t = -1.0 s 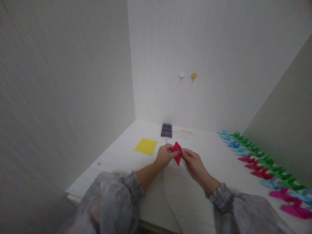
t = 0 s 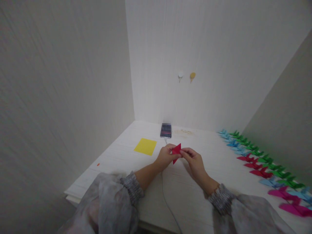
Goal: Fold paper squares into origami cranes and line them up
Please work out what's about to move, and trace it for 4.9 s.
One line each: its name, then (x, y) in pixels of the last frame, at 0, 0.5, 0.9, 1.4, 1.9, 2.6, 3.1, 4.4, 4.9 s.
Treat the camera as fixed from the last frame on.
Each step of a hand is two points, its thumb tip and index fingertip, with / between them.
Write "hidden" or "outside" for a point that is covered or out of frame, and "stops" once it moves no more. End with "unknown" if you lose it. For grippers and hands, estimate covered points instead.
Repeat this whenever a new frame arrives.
red folded origami paper: (176, 152) (178, 155) (177, 159) (176, 160) (177, 161) (176, 161) (178, 160) (177, 156) (177, 154)
left hand: (182, 155)/(179, 150) (182, 156)/(180, 153) (182, 158)/(180, 157) (180, 161)/(178, 159) (180, 161)/(179, 160) (180, 162)/(179, 161) (182, 161)/(180, 160) (180, 153)/(172, 148) (179, 152)/(174, 146)
right hand: (181, 152)/(180, 151) (182, 151)/(180, 153) (182, 152)/(179, 151) (184, 150)/(182, 152) (182, 152)/(180, 155) (181, 152)/(180, 154) (182, 151)/(181, 155) (179, 154)/(180, 157) (177, 155)/(177, 158)

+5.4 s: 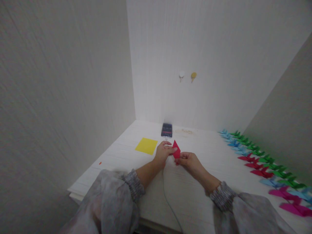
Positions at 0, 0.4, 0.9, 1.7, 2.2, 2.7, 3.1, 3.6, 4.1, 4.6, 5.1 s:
red folded origami paper: (176, 151) (174, 150) (177, 155) (176, 151) (178, 155) stops
left hand: (178, 149)/(170, 145) (175, 148)/(168, 144) (179, 152)/(170, 146) (178, 148)/(171, 144) (181, 153)/(179, 150) (180, 153)/(178, 151) (180, 154)/(179, 151) (182, 156)/(180, 153) (180, 155)/(180, 152) stops
right hand: (176, 160)/(176, 160) (175, 161)/(175, 157) (178, 156)/(176, 153) (180, 152)/(180, 151) (181, 153)/(181, 151) (181, 154)/(182, 152) (182, 154)/(183, 152) (182, 156)/(183, 155) (183, 155)/(183, 154) stops

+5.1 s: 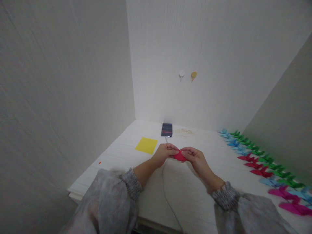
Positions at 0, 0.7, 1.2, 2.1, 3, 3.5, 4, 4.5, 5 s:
left hand: (179, 153)/(178, 150) (178, 152)/(172, 146) (177, 147)/(178, 149) (180, 155)/(179, 152) (178, 147)/(178, 148) (179, 154)/(178, 150) (179, 151)/(177, 150) (180, 151)/(173, 146) (181, 153)/(173, 145)
right hand: (182, 153)/(181, 151) (182, 154)/(181, 150) (183, 154)/(182, 154) (183, 152)/(185, 145) (181, 155)/(179, 150) (183, 153)/(182, 151) (183, 151)/(183, 152) (184, 151)/(187, 150) (182, 153)/(185, 147)

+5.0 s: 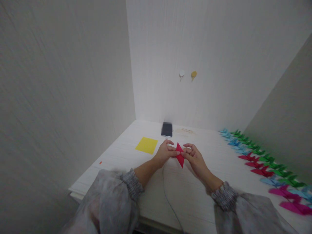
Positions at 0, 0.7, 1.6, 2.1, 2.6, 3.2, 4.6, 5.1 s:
left hand: (181, 153)/(173, 145) (181, 155)/(174, 146) (178, 155)/(170, 148) (175, 150)/(167, 145) (178, 154)/(170, 147) stops
right hand: (182, 152)/(185, 147) (183, 153)/(185, 147) (174, 133)/(173, 127) (175, 130)/(171, 127) (181, 153)/(178, 156) (178, 153)/(179, 158) (180, 152)/(179, 157) (179, 153)/(181, 148)

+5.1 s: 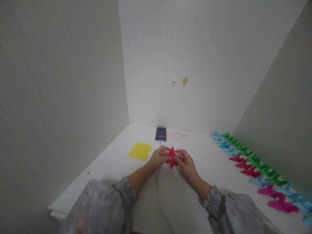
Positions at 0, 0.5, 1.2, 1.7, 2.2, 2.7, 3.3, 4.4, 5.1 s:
left hand: (172, 159)/(170, 151) (172, 156)/(171, 151) (174, 158)/(172, 151) (170, 150)/(168, 146) (172, 155)/(168, 149) (173, 156)/(169, 148) stops

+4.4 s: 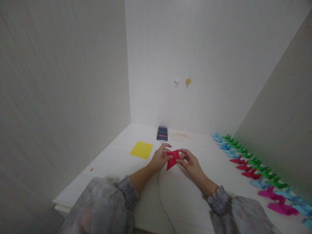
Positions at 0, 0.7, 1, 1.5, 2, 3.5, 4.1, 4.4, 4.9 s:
red folded origami paper: (174, 159) (175, 157) (173, 157) (176, 160) (175, 157) (177, 157) (175, 154) (175, 154) (173, 150)
left hand: (173, 157)/(171, 148) (175, 157)/(171, 148) (175, 158)/(169, 148) (177, 161)/(171, 151) (176, 159)/(171, 150) (175, 156)/(174, 146) (173, 152)/(171, 148) (172, 153)/(171, 150) (170, 149)/(168, 146)
right hand: (177, 159)/(178, 152) (177, 159)/(176, 158) (178, 160)/(173, 158) (177, 160)/(172, 157) (176, 161)/(172, 158) (175, 164)/(174, 163) (175, 161)/(174, 158) (176, 160)/(173, 160) (177, 156)/(176, 155)

